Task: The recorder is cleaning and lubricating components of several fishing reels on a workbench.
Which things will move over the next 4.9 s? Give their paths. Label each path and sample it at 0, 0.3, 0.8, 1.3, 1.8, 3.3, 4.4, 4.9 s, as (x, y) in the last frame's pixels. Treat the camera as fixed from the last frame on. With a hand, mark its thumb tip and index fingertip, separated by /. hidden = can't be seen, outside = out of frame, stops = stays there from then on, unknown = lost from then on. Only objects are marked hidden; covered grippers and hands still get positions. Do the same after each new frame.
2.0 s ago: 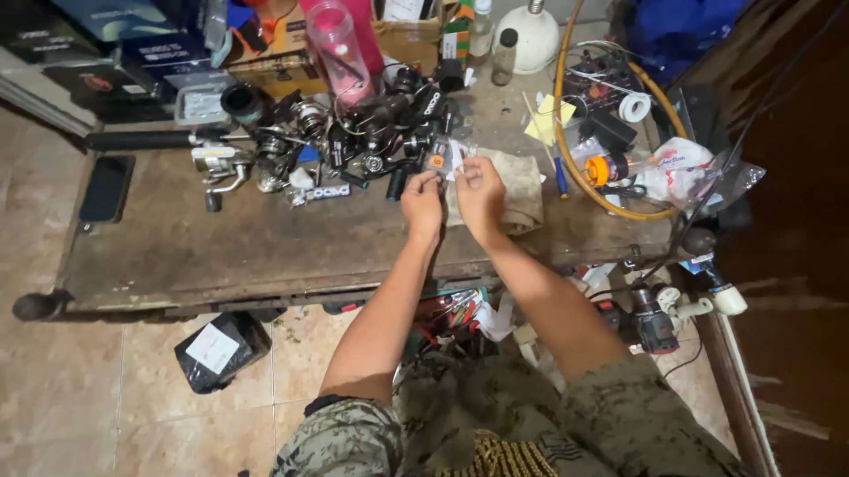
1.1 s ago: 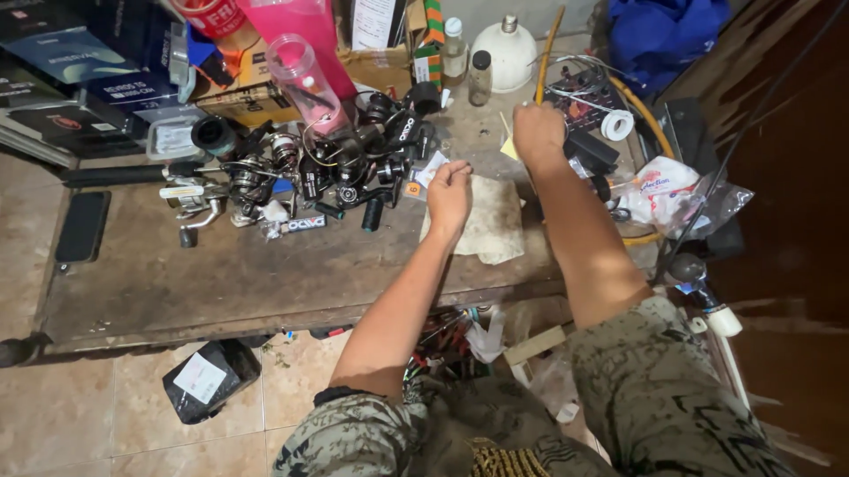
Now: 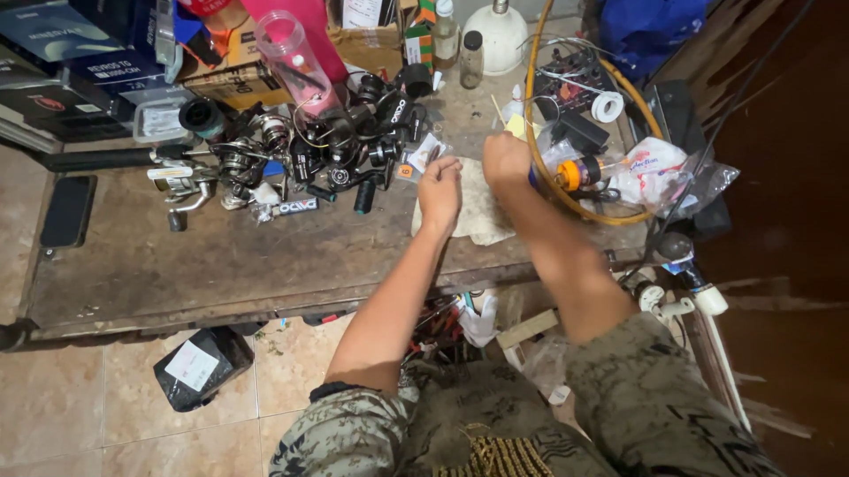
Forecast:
beige cloth rag: (478, 208) (478, 208) (478, 208) (478, 208) (478, 208) (486, 140) (480, 115) (534, 95)
colorful sticker with yellow backing: (515, 127) (495, 131) (448, 174) (409, 214) (371, 262) hidden hidden (404, 353)
small packet of reel parts: (426, 152) (429, 151) (436, 134) stops
left hand: (453, 167)/(458, 161) (446, 171)/(450, 162) (437, 180)/(435, 174) (390, 209)/(394, 198) (341, 240)/(347, 240) (444, 166)/(446, 157) (443, 154)/(440, 131) (455, 172)/(459, 153)
right hand: (497, 150)/(498, 153) (497, 134)/(497, 137) (472, 157)/(471, 158) (417, 213)/(409, 207) (376, 258)/(368, 253) (490, 140)/(497, 122) (491, 125)/(481, 110) (537, 109)/(551, 81)

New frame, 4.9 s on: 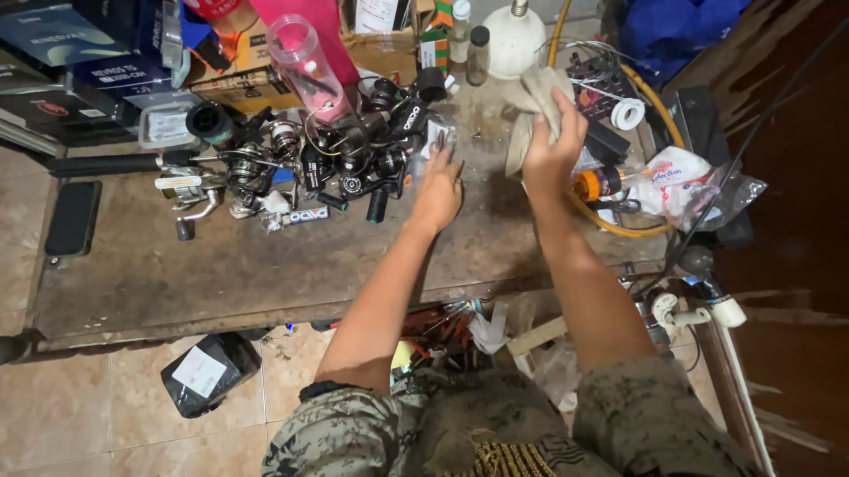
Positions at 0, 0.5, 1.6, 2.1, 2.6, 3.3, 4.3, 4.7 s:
beige cloth rag: (533, 113) (481, 165) (463, 167) (446, 187) (472, 199) (496, 231) (408, 257) (471, 228)
left hand: (456, 181)/(460, 163) (450, 177)/(449, 149) (429, 199)/(433, 182) (415, 199)/(418, 185) (404, 223)/(409, 206) (424, 239)/(427, 225) (355, 250)/(361, 238) (371, 255)/(375, 243)
right hand: (539, 121)/(554, 93) (482, 191)/(472, 168) (470, 194)/(458, 173) (464, 198)/(446, 181) (483, 213)/(472, 188) (504, 228)/(500, 209) (428, 254)/(415, 237) (477, 201)/(490, 167)

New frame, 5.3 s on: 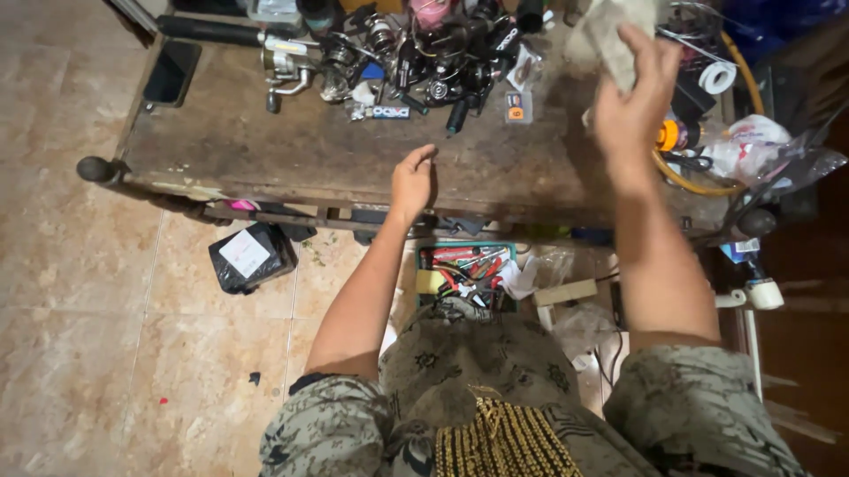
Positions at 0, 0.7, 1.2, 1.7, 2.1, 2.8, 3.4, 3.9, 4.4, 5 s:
beige cloth rag: (610, 40) (487, 189) (432, 172) (426, 143) (491, 160) (517, 163) (517, 163) (531, 144) (600, 127) (545, 133)
left hand: (426, 159)/(434, 148) (435, 164)/(440, 154) (409, 149)/(415, 137) (352, 150)/(360, 140) (350, 160)/(360, 150) (356, 166)/(364, 157) (382, 160)/(387, 152) (415, 162)/(419, 155) (446, 159)/(449, 149) (489, 138)/(499, 141)
right hand: (619, 74)/(632, 26) (514, 195)/(484, 184) (445, 185)/(426, 171) (446, 146)/(421, 132) (494, 153)/(486, 143) (405, 178)/(402, 176) (464, 115)/(459, 110) (529, 149)/(532, 126) (599, 116)/(605, 99) (545, 132)/(546, 114)

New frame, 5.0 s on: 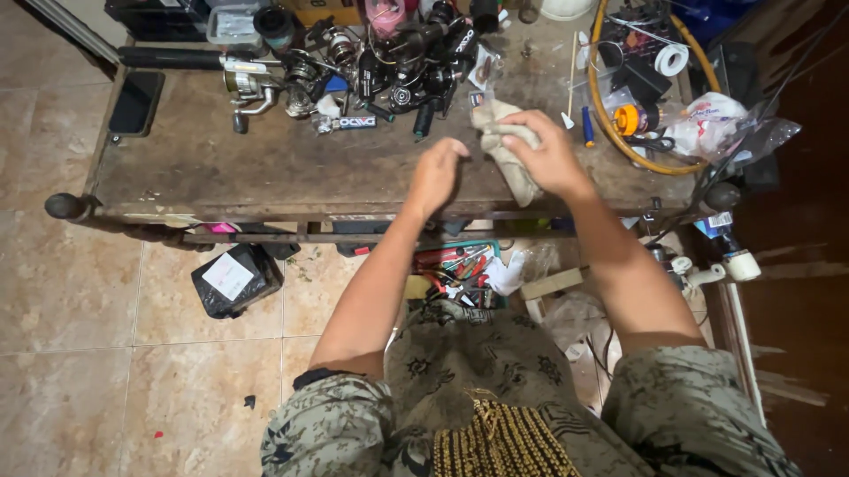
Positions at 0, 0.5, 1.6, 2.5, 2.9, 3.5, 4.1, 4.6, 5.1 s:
beige cloth rag: (504, 143) (539, 150) (471, 149) (515, 159) stops
clear zip bag: hidden hidden hidden hidden hidden hidden (586, 74) (586, 77) (555, 79)
left hand: (452, 150)/(464, 152) (413, 115)/(414, 104) (400, 122)/(388, 99) (487, 94)/(476, 72) (474, 78)/(465, 55) (474, 79)/(463, 55) (474, 82)/(465, 57) (478, 82)/(473, 58) (521, 91)/(515, 61)
right hand: (505, 140)/(504, 123) (533, 160)/(531, 129) (493, 164)/(473, 145) (525, 48)/(524, 24) (525, 40)/(521, 34) (505, 56)/(499, 35) (547, 77)/(547, 52) (575, 91)/(577, 82) (565, 48)/(566, 43)

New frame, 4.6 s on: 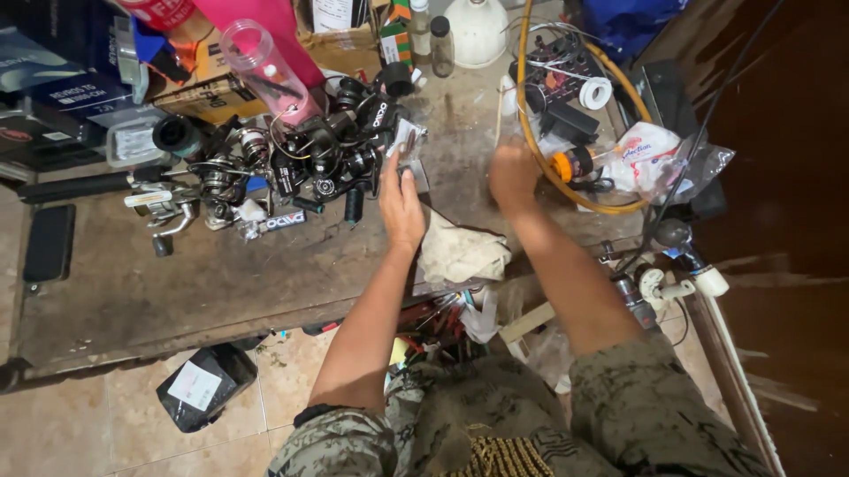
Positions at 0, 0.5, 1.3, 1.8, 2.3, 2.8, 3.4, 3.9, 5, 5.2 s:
clear zip bag: (511, 136) (479, 156) (467, 169) (460, 177) (443, 185) (434, 184) (416, 228) (377, 239) (356, 256) (355, 252)
left hand: (406, 173)/(396, 150) (449, 176)/(436, 148) (430, 174)/(424, 158) (414, 177)/(414, 164) (399, 179)/(402, 175) (419, 222)/(422, 214) (397, 212)/(400, 206) (347, 224)/(352, 211) (334, 239)/(329, 237) (343, 244)/(342, 243)
right hand: (505, 150)/(504, 140) (481, 125)/(481, 120) (497, 120)/(493, 112) (484, 133)/(484, 119) (466, 130)/(468, 125) (446, 129)/(445, 122) (390, 183)/(385, 167) (382, 215)/(377, 205) (363, 241)/(355, 217) (362, 228)/(364, 225)

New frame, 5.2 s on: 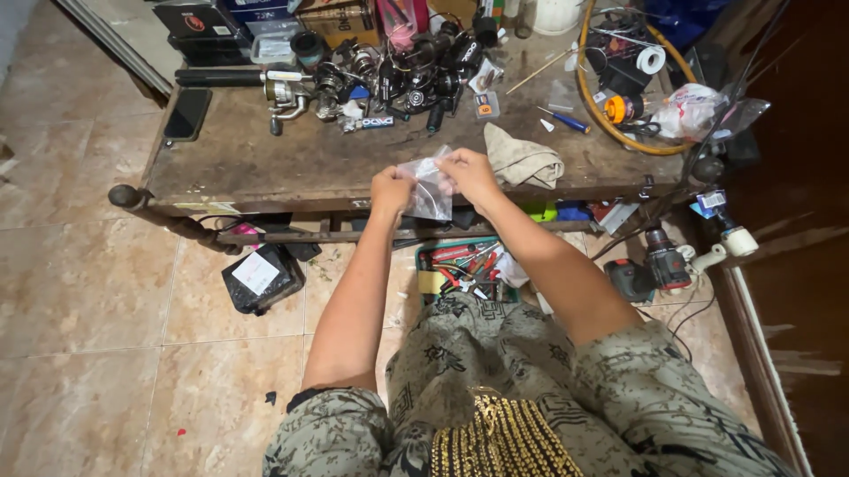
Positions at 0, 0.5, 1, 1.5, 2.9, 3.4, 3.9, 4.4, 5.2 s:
clear zip bag: (426, 186) (432, 177) (439, 151) (448, 106) hidden hidden hidden hidden hidden
thin wooden stick: (537, 72) (537, 72) (537, 72) (537, 72) (537, 72) (537, 72) (537, 72) (571, 47) (560, 50)
left hand: (415, 180)/(414, 178) (406, 179)/(410, 169) (408, 153)/(414, 152) (411, 101)/(423, 96) outside outside (514, 60)/(523, 60) (531, 90)/(529, 78) (520, 94)/(523, 86)
right hand: (438, 164)/(439, 164) (444, 176)/(441, 172) (475, 133)/(444, 154) (479, 94)/(468, 98) outside outside (579, 96)/(575, 91) (565, 80)/(566, 81) (573, 96)/(573, 101)

